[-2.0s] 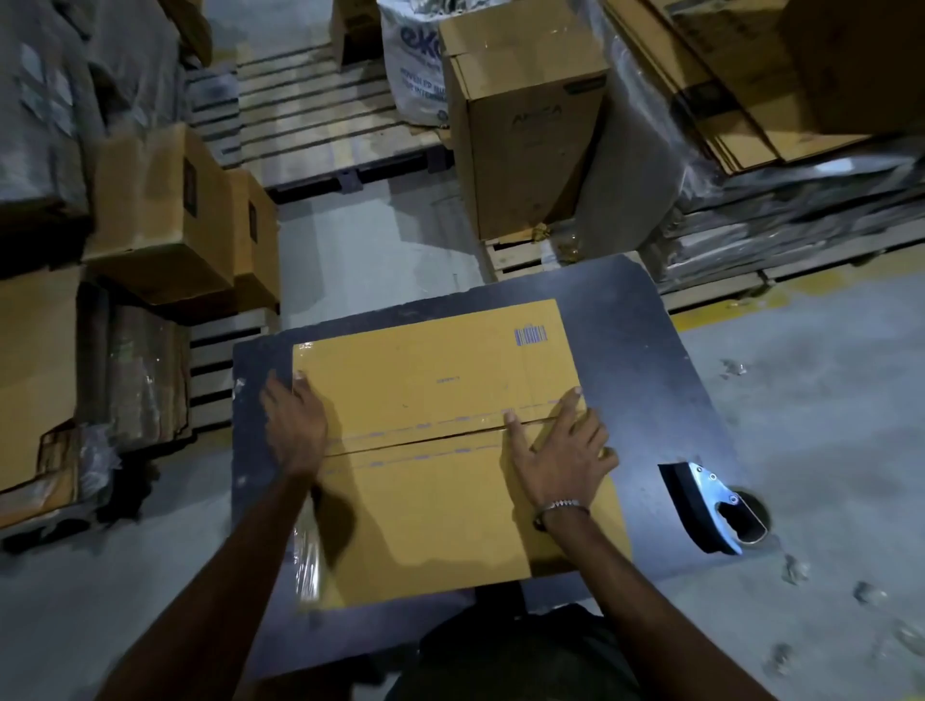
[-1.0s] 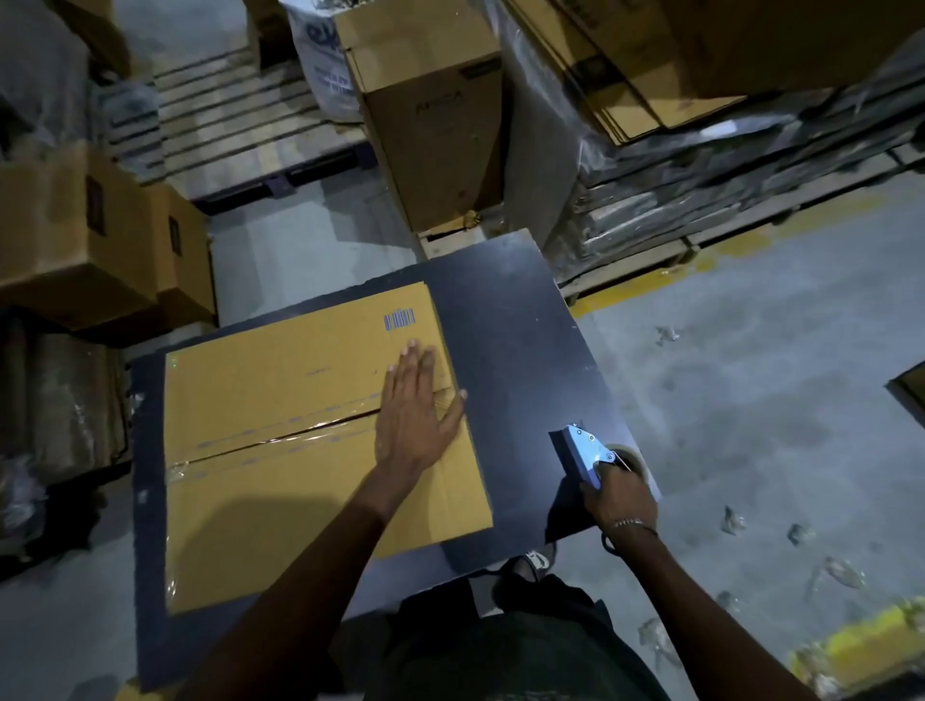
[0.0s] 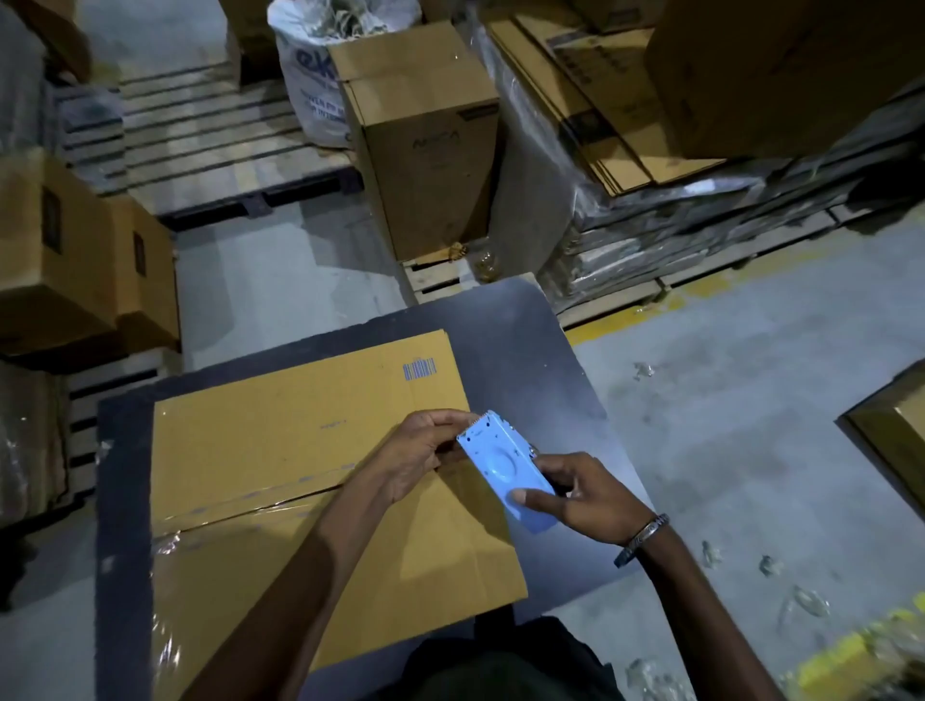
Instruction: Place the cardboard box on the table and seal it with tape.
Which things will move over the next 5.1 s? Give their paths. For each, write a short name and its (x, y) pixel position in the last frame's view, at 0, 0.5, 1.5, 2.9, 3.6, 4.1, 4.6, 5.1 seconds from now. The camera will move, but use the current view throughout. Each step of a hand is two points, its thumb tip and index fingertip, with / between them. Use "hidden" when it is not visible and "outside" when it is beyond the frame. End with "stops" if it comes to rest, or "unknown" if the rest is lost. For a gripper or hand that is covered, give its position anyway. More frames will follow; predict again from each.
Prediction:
cardboard box with barcode: (325, 491) (325, 491) (325, 491) (311, 483) (343, 494) (345, 494) (350, 497) (341, 494)
blue tape dispenser: (506, 468) (454, 372) (450, 344) (455, 387) (471, 391) (492, 409) (508, 447) (531, 490)
left hand: (473, 426)/(485, 426) (438, 332)/(443, 332) (432, 325)/(433, 315) (458, 336)/(449, 336) (434, 311)/(427, 311) (457, 352)/(454, 317) (482, 383)/(491, 356) (507, 400)/(504, 366)
right hand: (512, 487)/(514, 485) (457, 387)/(455, 397) (446, 328)/(462, 354) (458, 369)/(472, 399) (470, 377)/(492, 403) (484, 392)/(504, 417) (499, 430)/(518, 462) (519, 467)/(539, 500)

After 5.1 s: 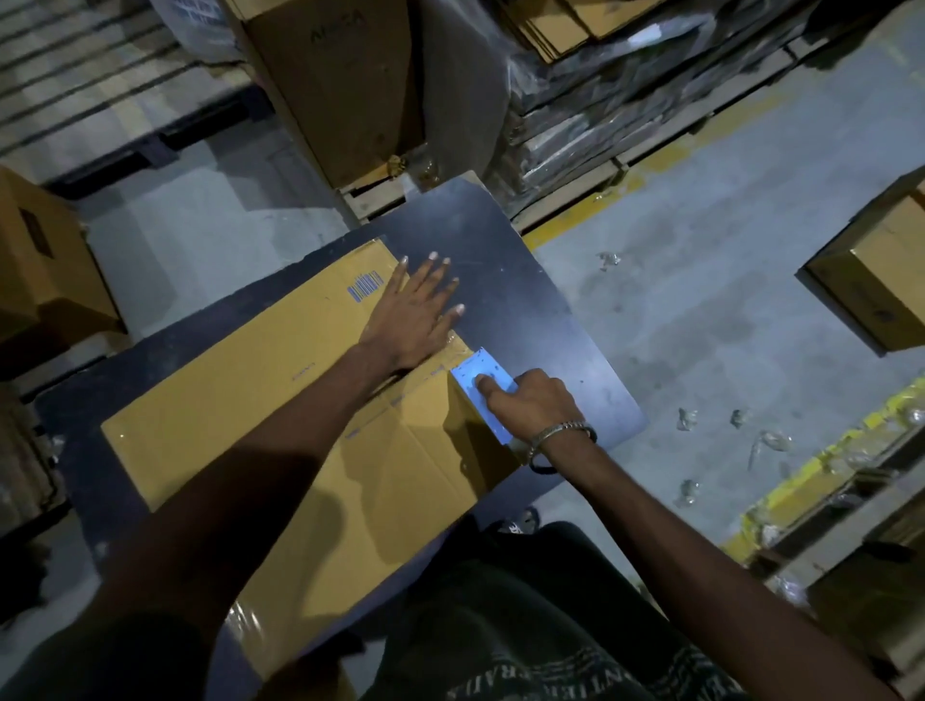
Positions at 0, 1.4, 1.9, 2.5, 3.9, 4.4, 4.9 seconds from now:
cardboard box with barcode: (306, 438) (335, 461) (338, 470) (340, 457) (334, 447) (344, 449) (344, 451)
blue tape dispenser: (490, 395) (571, 484) (617, 525) (577, 492) (594, 416) (594, 429) (594, 429)
left hand: (460, 310)/(453, 277) (555, 399)/(533, 383) (546, 395)/(528, 382) (549, 392)/(524, 379) (534, 389)/(513, 398) (526, 382)/(518, 386) (502, 424)/(484, 371)
right hand: (480, 375)/(508, 403) (567, 467)/(588, 479) (608, 503)/(638, 515) (577, 479)/(593, 483) (579, 427)/(598, 426) (584, 465)/(574, 467) (534, 421)/(563, 416)

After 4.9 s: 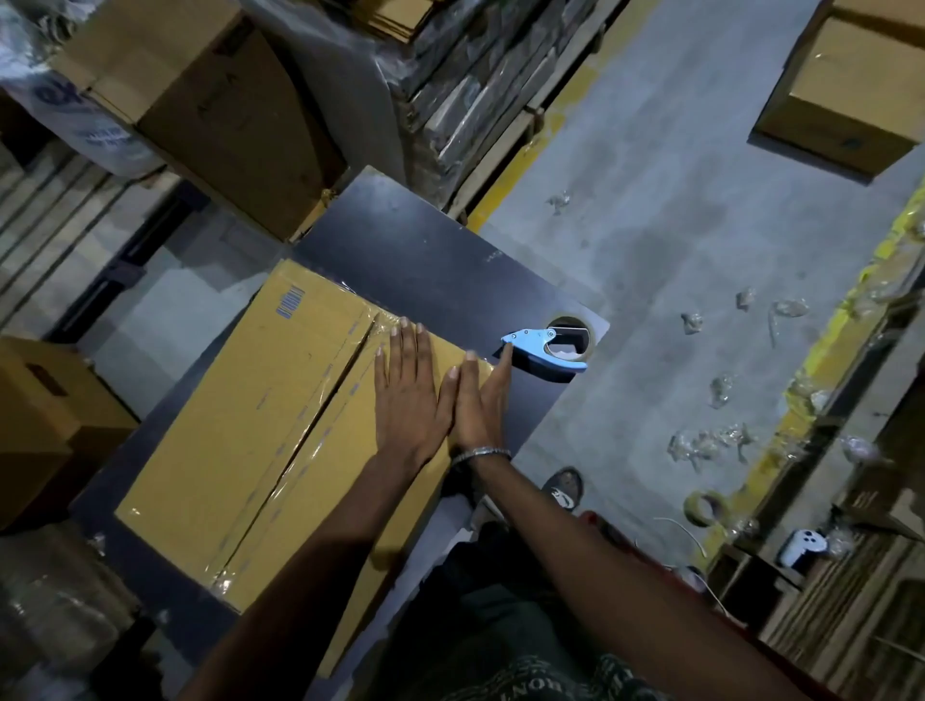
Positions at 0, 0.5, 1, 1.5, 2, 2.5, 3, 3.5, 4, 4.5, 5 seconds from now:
cardboard box with barcode: (303, 441) (282, 456) (270, 466) (280, 454) (286, 447) (282, 446) (286, 443) (286, 444) (291, 439) (298, 437) (290, 436)
left hand: (447, 369)/(414, 329) (426, 372)/(396, 334) (390, 369)/(378, 335) (353, 371)/(333, 352) (309, 391)/(276, 391) (308, 390)/(279, 391) (317, 390)/(281, 389) (316, 388)/(279, 388) (315, 388)/(277, 387) (313, 385)/(274, 385) (255, 464)/(215, 466)
right hand: (469, 354)/(504, 343) (467, 344)/(468, 331) (409, 316)/(433, 331) (353, 300)/(372, 277) (292, 296)/(312, 259) (279, 268)/(302, 253) (272, 318)/(273, 273) (247, 294)/(267, 277) (257, 258)/(272, 273) (254, 282)/(290, 283) (315, 317)/(337, 287)

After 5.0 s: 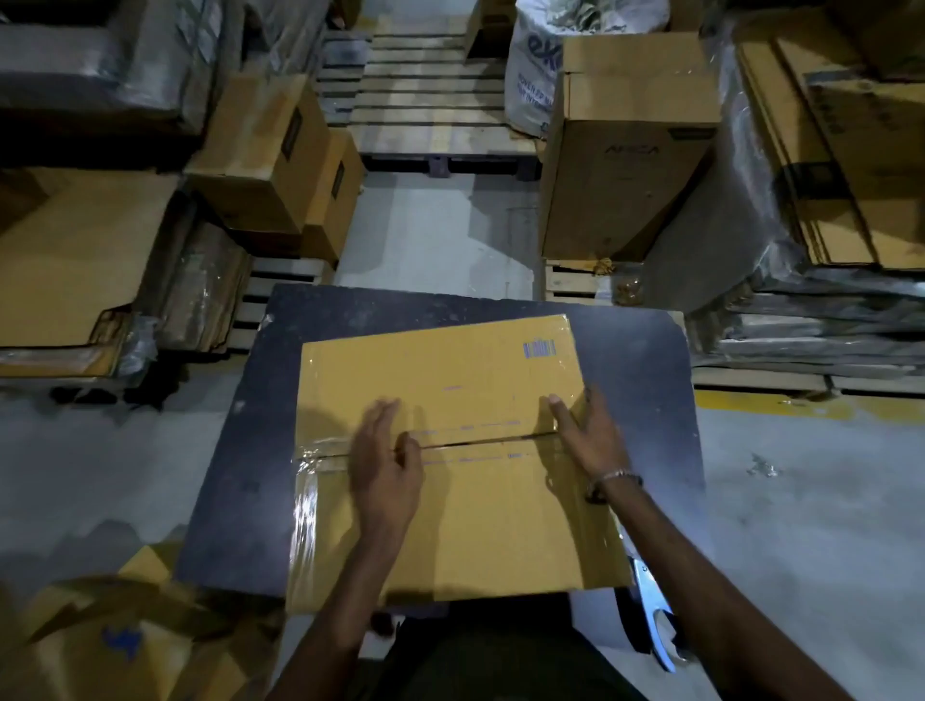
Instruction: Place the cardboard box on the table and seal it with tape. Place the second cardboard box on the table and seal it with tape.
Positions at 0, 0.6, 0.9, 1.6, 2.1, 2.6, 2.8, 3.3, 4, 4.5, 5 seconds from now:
cardboard box with barcode: (445, 445) (445, 437) (512, 387) outside outside (823, 571) (814, 566) (802, 566) stops
left hand: (407, 433)/(387, 401) (352, 446)/(320, 440) (410, 374)/(371, 353) outside outside (795, 539)/(796, 506) (768, 536)/(780, 502) (895, 555)/(878, 532) (467, 563)/(464, 540) outside unknown
right hand: (551, 396)/(580, 385) (519, 426)/(592, 388) (606, 405)/(720, 375) outside outside (831, 622)/(857, 646) (808, 627)/(840, 637) (899, 556)/(894, 550) (509, 537)/(506, 541) (168, 635)/(185, 649) outside

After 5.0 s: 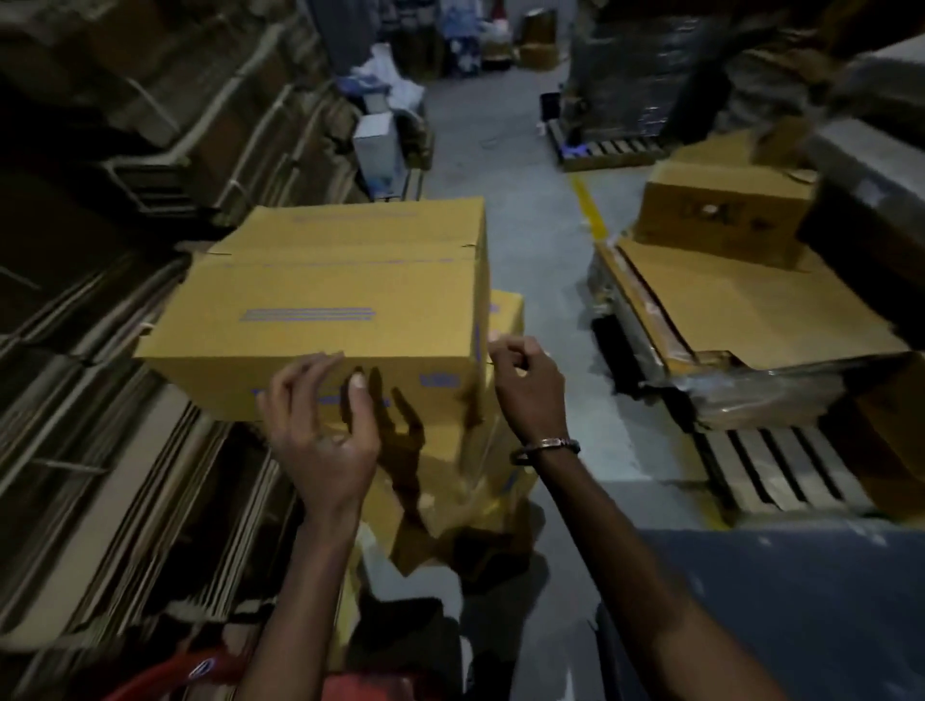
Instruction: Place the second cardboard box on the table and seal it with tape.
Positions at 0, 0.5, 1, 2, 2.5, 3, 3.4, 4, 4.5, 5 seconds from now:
cardboard box with blue Flipkart print: (340, 296) (331, 285) (376, 254) outside outside outside outside outside stops
left hand: (353, 378)/(340, 360) (193, 329)/(137, 347) (243, 277)/(189, 288) outside/(733, 695) outside outside outside outside outside (875, 656)/(864, 658)
right hand: (492, 336)/(489, 352) (439, 307)/(474, 285) (520, 294)/(537, 265) outside outside outside outside outside outside outside

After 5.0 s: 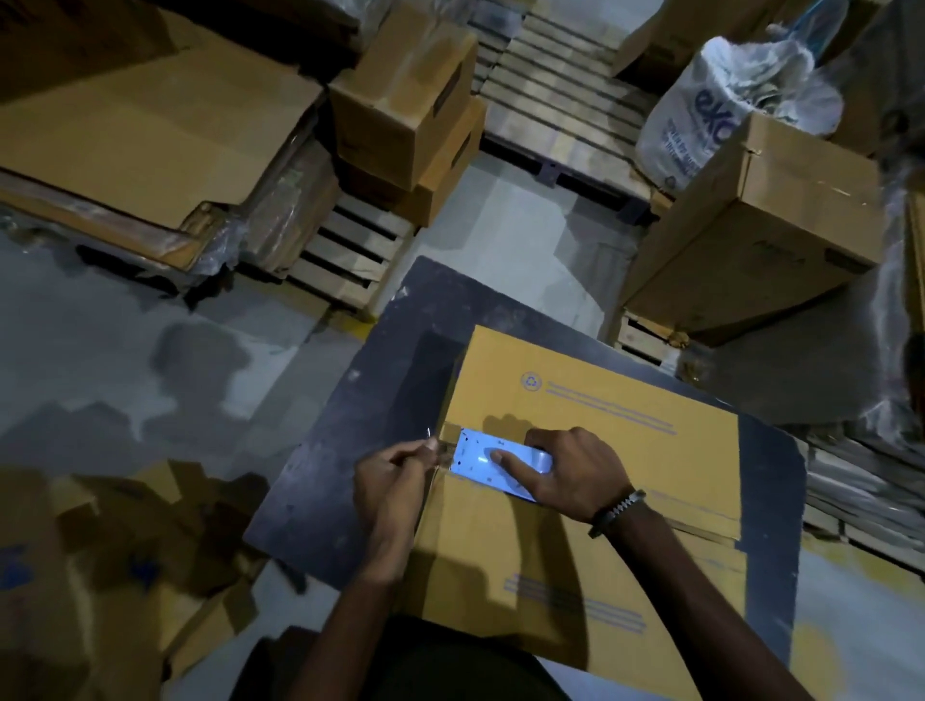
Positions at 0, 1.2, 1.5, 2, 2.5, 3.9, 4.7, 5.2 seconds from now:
blue tape dispenser: (500, 464) (486, 455) (502, 458) (510, 464) (526, 472) (637, 526) (694, 548) (772, 584)
cardboard box with blue Flipkart print: (585, 499) (586, 499) (593, 501) (604, 513) (604, 512) (598, 516) stops
left hand: (432, 440)/(432, 441) (469, 474)/(438, 427) (462, 472)/(444, 432) (462, 457)/(466, 449) (472, 441)/(456, 473) (576, 511)/(569, 459) (665, 585)/(636, 504) (678, 588)/(642, 508)
right hand: (498, 450)/(545, 467) (483, 443)/(515, 448) (499, 446)/(540, 463) (508, 449)/(540, 463) (530, 463)/(555, 454) (640, 515)/(661, 508) (696, 537)/(715, 529) (766, 569)/(806, 593)

